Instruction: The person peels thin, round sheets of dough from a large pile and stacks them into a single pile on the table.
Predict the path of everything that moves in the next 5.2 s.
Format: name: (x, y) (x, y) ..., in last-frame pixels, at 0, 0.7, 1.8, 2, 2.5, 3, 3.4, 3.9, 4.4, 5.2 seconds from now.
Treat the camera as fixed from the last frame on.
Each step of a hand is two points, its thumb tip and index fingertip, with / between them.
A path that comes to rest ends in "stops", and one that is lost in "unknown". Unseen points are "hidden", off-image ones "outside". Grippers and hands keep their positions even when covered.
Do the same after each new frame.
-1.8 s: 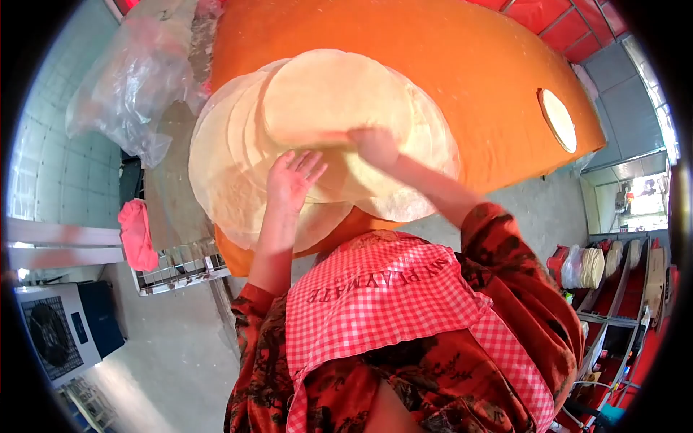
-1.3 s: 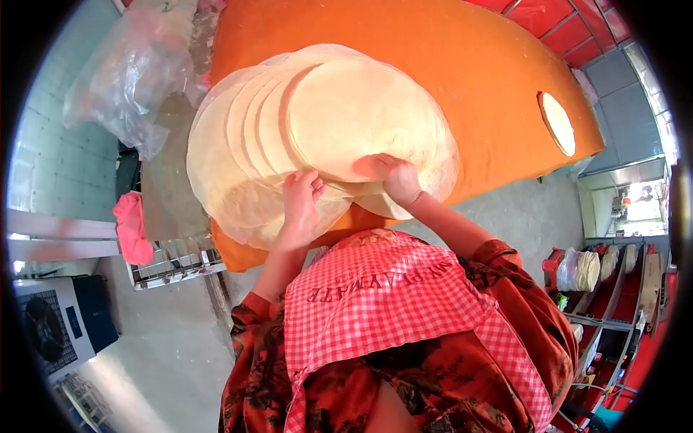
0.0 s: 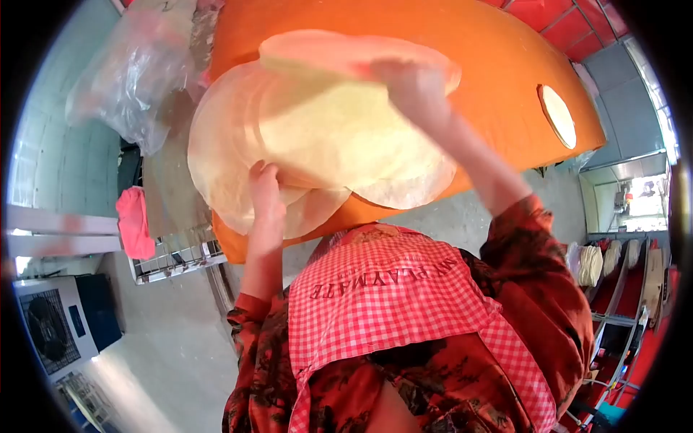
stack of round dough sheets: (357, 60) (330, 114) (320, 110) (316, 104) (316, 108) (314, 114) (311, 56) (297, 111) (297, 118) (339, 126)
left hand: (276, 165)/(271, 160) (293, 168)/(300, 162) (270, 173)/(270, 169) (279, 174)/(281, 169) (279, 173)/(283, 165) (275, 170)/(281, 163) (266, 179)/(257, 173) (277, 179)/(269, 176) (254, 168)/(267, 164) (309, 165)/(334, 155)
right hand: (390, 85)/(370, 79) (360, 161)/(352, 154) (345, 162)/(338, 160) (337, 159)/(331, 155) (327, 166)/(324, 161) (327, 167)/(323, 155) (324, 69)/(319, 68) (315, 165)/(312, 160) (318, 174)/(308, 160) (403, 162)/(400, 160)

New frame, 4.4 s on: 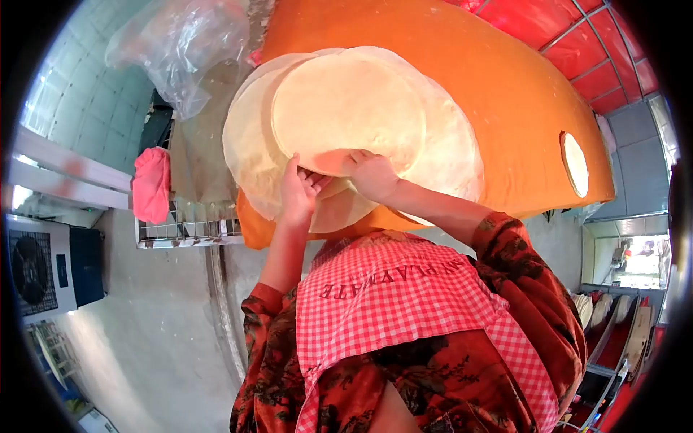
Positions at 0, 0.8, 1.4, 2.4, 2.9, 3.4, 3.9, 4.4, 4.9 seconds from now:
stack of round dough sheets: (349, 117) (393, 134) (531, 87) (468, 127) (471, 130) (479, 129) (480, 130) (471, 131) (468, 134)
left hand: (297, 155)/(309, 155) (353, 164)/(375, 161) (487, 83)/(486, 81) (441, 124)/(433, 124) (440, 133)/(431, 126) (456, 156)/(448, 154) (444, 123)/(435, 125) (448, 143)/(443, 143) (435, 128)/(424, 128)
right hand: (357, 175)/(350, 160) (449, 179)/(447, 177) (533, 144)/(533, 135) (511, 137)/(514, 138) (503, 123)/(506, 122) (501, 113)/(492, 109) (516, 123)/(506, 124) (500, 126)/(501, 135) (504, 136)/(505, 145)

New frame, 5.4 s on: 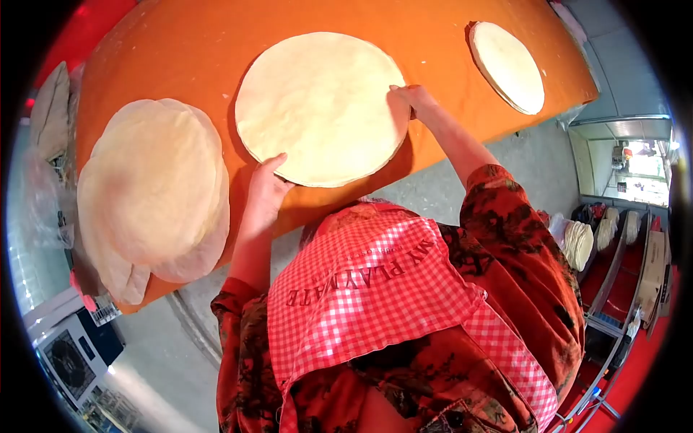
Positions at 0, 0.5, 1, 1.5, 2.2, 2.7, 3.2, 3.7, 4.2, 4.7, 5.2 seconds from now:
stack of round dough sheets: (322, 108) (315, 97) (304, 59) (331, 99) (330, 100) (321, 90) (321, 103) (323, 108) (325, 109) (323, 97) (323, 106)
left hand: (282, 153)/(286, 147) (281, 137)/(287, 131) (231, 142)/(246, 128) (269, 128)/(260, 135) (268, 126)/(264, 132) (249, 103)/(259, 99) (283, 149)/(283, 141) (261, 124)/(248, 124) (253, 127)/(253, 130) (254, 131)/(255, 125) (265, 137)/(261, 130)
right hand: (391, 87)/(392, 96) (338, 161)/(325, 133) outside (381, 56)/(379, 61) (396, 76)/(400, 85) (389, 90)/(387, 96) (387, 63)/(382, 69) (374, 80)/(386, 85) (386, 85)/(386, 86) (389, 99)/(382, 95) (384, 73)/(388, 83)

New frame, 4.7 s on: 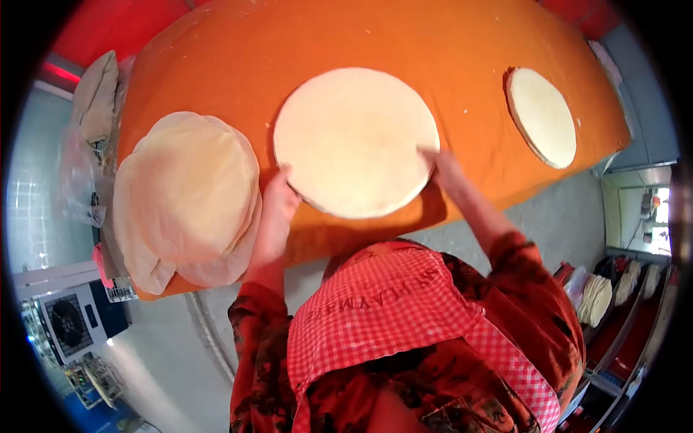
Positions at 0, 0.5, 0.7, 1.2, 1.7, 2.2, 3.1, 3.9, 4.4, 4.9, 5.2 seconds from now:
stack of round dough sheets: (356, 142) (357, 149) (354, 145) (357, 152) (354, 154) (354, 157) (354, 158) (355, 157) (359, 156) (431, 144) (566, 116)
left hand: (289, 167)/(291, 160) (299, 172)/(296, 164) (284, 151)/(288, 145) (303, 188)/(301, 180) (295, 178)/(293, 171) (296, 185)/(291, 178) (302, 193)/(300, 181) (307, 194)/(301, 187) (304, 192)/(300, 182) (369, 161)/(360, 139) (536, 105)/(526, 86)
right hand: (419, 149)/(414, 143) (419, 120)/(422, 130) (423, 128)/(420, 133) (422, 116)/(420, 120) (423, 132)/(422, 135) (422, 130)/(422, 139) (421, 128)/(425, 136) (419, 129)/(426, 144) (421, 129)/(428, 144) (470, 121)/(472, 126) (591, 115)/(589, 114)

